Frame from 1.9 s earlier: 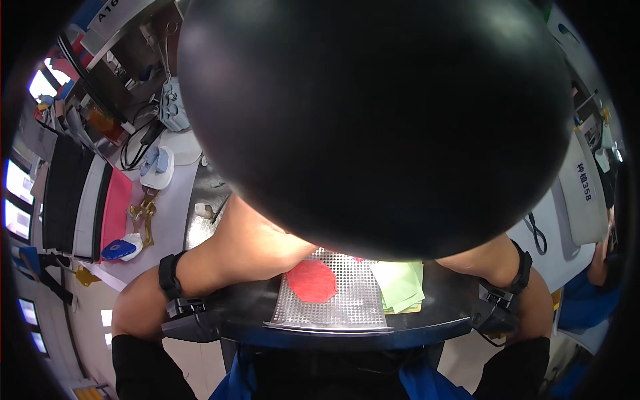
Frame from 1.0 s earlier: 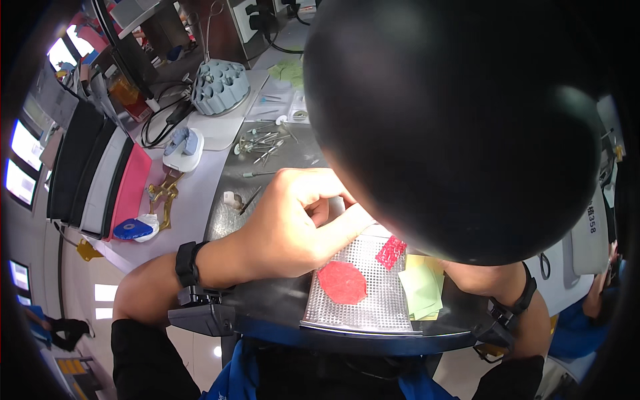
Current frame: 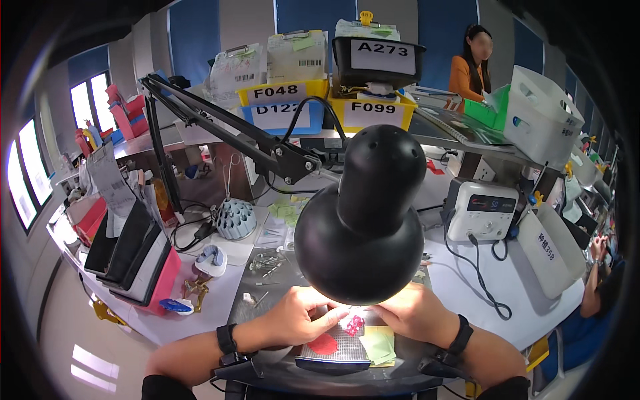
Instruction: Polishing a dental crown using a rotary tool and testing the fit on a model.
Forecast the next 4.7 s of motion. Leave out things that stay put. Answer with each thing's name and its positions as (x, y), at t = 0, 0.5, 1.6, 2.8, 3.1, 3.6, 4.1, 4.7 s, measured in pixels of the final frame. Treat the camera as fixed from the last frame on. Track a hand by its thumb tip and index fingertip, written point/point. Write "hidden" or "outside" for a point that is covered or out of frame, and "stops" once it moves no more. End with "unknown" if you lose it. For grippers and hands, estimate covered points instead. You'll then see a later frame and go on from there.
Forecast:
left hand: (343, 316)/(345, 307) (251, 297)/(250, 290) unknown
right hand: (378, 309)/(369, 299) (399, 279)/(397, 272) (394, 280)/(395, 277) (400, 282)/(397, 270) (386, 278)/(387, 266) (348, 275)/(351, 261) (381, 298)/(383, 289) (385, 301)/(387, 298)

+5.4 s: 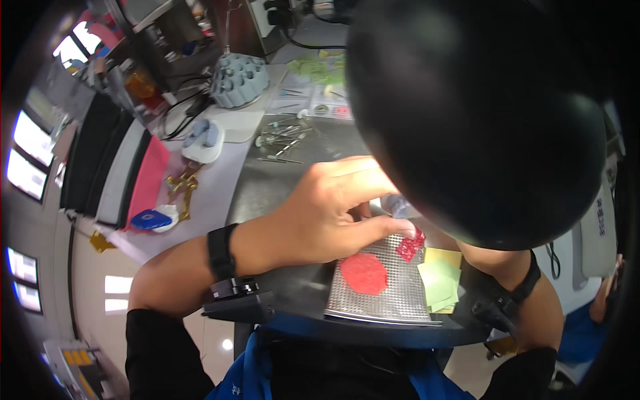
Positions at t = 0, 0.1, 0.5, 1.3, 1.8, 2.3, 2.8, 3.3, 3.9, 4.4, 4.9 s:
lower dental model on white base: (396, 206) (402, 203) (454, 192) (527, 303) outside outside outside (297, 311) (366, 173) (391, 202) (414, 193)
brass articulator with upper dental model: (186, 177) (186, 177) (186, 177) (182, 201) (183, 377) (205, 367) (226, 357) (224, 264) (350, 127) (391, 127) (428, 129)
left hand: (404, 233)/(414, 193) (408, 232)/(414, 187) (319, 121)/(303, 90) (192, 143)/(178, 125) (114, 294)/(85, 217) unknown
right hand: (440, 228)/(448, 199) (440, 232)/(442, 196) (473, 182)/(473, 144) (501, 324)/(508, 238) outside/(287, 393) outside/(274, 385) (302, 385)/outside (346, 371)/(322, 377) (469, 148)/(466, 121) (433, 116)/(425, 89) (511, 139)/(495, 93)

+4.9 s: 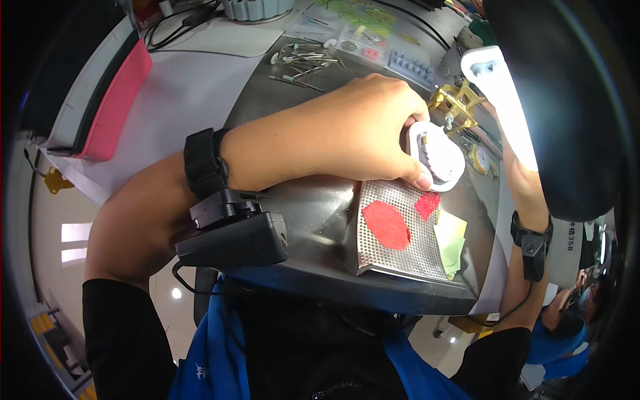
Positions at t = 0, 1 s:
brass articulator with upper dental model: (460, 102) (456, 122)
left hand: (417, 183)/(414, 135) (386, 193)/(374, 158)
right hand: (526, 140)/(523, 97) (457, 189)/(479, 128)

